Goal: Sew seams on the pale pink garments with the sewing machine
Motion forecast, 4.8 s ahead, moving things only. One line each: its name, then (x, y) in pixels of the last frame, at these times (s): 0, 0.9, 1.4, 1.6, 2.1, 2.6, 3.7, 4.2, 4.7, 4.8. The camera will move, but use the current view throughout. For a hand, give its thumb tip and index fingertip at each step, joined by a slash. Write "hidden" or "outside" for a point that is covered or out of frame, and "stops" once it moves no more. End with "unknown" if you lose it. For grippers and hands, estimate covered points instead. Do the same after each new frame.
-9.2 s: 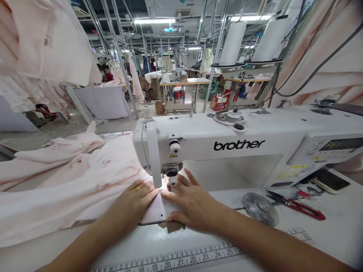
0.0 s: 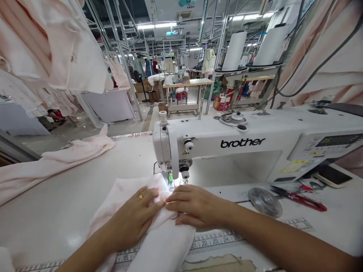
small pale pink ruffled garment piece: (145, 227) (146, 215) (147, 214) (142, 213) (144, 217) (142, 213) (139, 215) (126, 205) (121, 212) (119, 212)
left hand: (153, 213)/(168, 202) (157, 189)/(172, 181) (157, 188)/(171, 182) (157, 185)/(170, 180) (160, 193)/(172, 193) (159, 198)/(176, 194) (157, 184)/(168, 179) (144, 167)/(150, 162) (158, 208)/(165, 193) (159, 209)/(165, 192)
right hand: (174, 224)/(165, 211) (175, 217)/(176, 198) (176, 215)/(176, 197) (176, 211)/(175, 196) (179, 203)/(175, 195) (180, 206)/(175, 197) (179, 239)/(167, 214) (175, 245)/(176, 243) (177, 230)/(175, 223) (175, 216)/(171, 211)

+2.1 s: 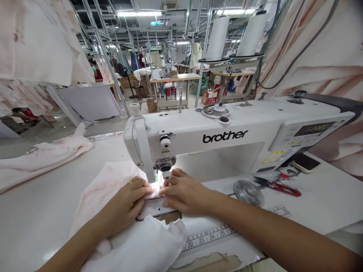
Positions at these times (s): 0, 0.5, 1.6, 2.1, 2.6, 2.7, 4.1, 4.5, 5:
small pale pink ruffled garment piece: (122, 227) (121, 222) (118, 224) (100, 216) (90, 227) (88, 227) (101, 211) (97, 219) (96, 210)
left hand: (143, 196)/(156, 195) (141, 202)/(160, 196) (141, 186)/(153, 179) (126, 169)/(133, 163) (139, 213)/(148, 195) (142, 214)/(147, 194) (146, 204)/(156, 201) (133, 209)/(156, 198) (141, 196)/(158, 190)
right hand: (163, 205)/(159, 197) (164, 208)/(159, 199) (162, 245)/(149, 220) (150, 261)/(154, 256) (155, 240)/(156, 230) (155, 224)/(152, 217) (160, 229)/(165, 225) (156, 216)/(155, 201) (157, 209)/(156, 194)

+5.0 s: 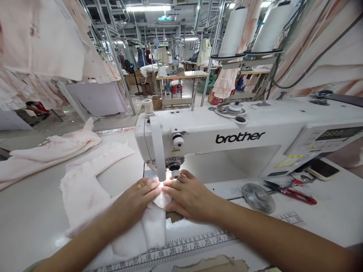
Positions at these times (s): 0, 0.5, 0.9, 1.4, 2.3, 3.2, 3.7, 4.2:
small pale pink ruffled garment piece: (105, 204) (109, 202) (108, 201) (107, 195) (108, 196) (108, 193) (114, 194) (123, 222)
left hand: (147, 193)/(164, 188) (150, 191)/(164, 188) (152, 191)/(163, 188) (152, 190)/(164, 187) (144, 188)/(162, 182) (147, 184)/(160, 178) (93, 181)/(95, 177) outside
right hand: (163, 207)/(163, 192) (165, 206)/(169, 198) (166, 205)/(167, 195) (167, 196)/(167, 185) (166, 198)/(173, 183) (168, 195)/(170, 188) (163, 207)/(161, 194) (157, 258)/(146, 233)

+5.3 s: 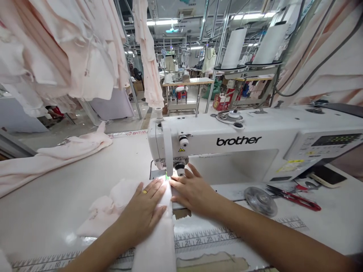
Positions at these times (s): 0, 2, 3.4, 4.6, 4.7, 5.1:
pale pink printed garment: hidden outside (92, 242) (118, 214) (121, 210) (118, 195)
left hand: (162, 205)/(169, 186) outside/(33, 143) (121, 155)/(120, 158) (162, 178)/(159, 180) (161, 183)/(158, 185) (160, 184)/(156, 190)
right hand: (170, 199)/(168, 184) (148, 217)/(109, 231) outside (171, 197)/(171, 197) (171, 204)/(174, 205) (172, 207)/(169, 208)

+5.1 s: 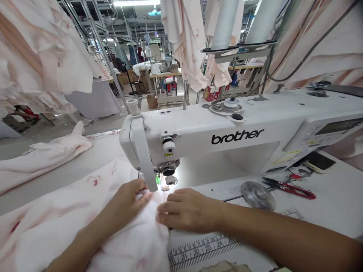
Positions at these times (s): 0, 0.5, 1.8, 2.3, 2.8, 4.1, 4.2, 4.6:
pale pink printed garment: (94, 215) (89, 217) (92, 220) (96, 218) (98, 241) (84, 228) (87, 225) (88, 229)
left hand: (149, 191)/(145, 198) (149, 186)/(146, 193) (147, 186)/(140, 186) unknown
right hand: (163, 218)/(160, 219) (162, 207)/(156, 207) (162, 203)/(158, 192) (165, 202)/(161, 192) (168, 270)/(176, 264) (166, 237)/(170, 236) (165, 245)/(170, 241) (170, 244)/(176, 248)

